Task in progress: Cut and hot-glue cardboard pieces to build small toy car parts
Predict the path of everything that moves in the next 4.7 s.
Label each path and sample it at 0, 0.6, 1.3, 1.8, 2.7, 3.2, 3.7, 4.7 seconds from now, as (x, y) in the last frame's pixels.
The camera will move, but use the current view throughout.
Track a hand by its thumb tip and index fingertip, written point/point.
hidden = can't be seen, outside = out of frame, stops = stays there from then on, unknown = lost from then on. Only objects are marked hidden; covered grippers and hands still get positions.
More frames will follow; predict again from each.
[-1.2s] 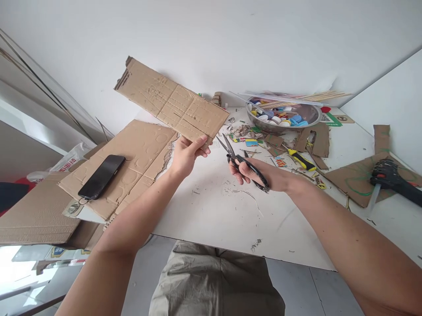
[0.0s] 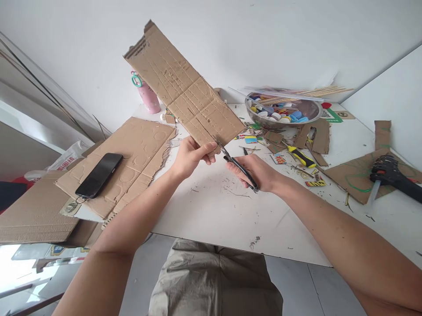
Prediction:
long cardboard strip: (184, 90) (180, 82) (181, 77) (179, 79) (191, 86) (190, 87) (192, 86) (196, 90)
left hand: (225, 141)/(211, 151) (224, 138)/(210, 156) (229, 143)/(215, 161) (213, 129)/(205, 146) (220, 137)/(210, 153) (222, 137)/(211, 154) (218, 134)/(208, 150) (212, 126)/(202, 146)
right hand: (215, 162)/(243, 172) (216, 163)/(242, 174) (216, 165)/(239, 179) (215, 164)/(242, 174) (219, 167)/(242, 181) (221, 164)/(240, 182) unknown

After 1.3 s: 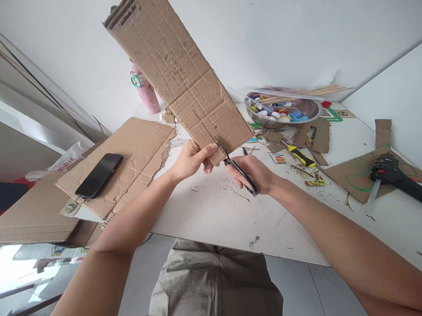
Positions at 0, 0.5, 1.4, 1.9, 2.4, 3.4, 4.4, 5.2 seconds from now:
long cardboard strip: (179, 77) (177, 79) (189, 87) (188, 87) (190, 87) (195, 90) (180, 97) (209, 121)
black scissors: (237, 168) (236, 166) (238, 167) (235, 165) (234, 164) (230, 162) (236, 164) (241, 164)
left hand: (227, 143)/(214, 161) (212, 129)/(204, 146) (218, 137)/(209, 153) (221, 137)/(210, 154) (217, 134)/(207, 150) (211, 126)/(201, 146) (187, 115)/(186, 130) (208, 124)/(201, 143)

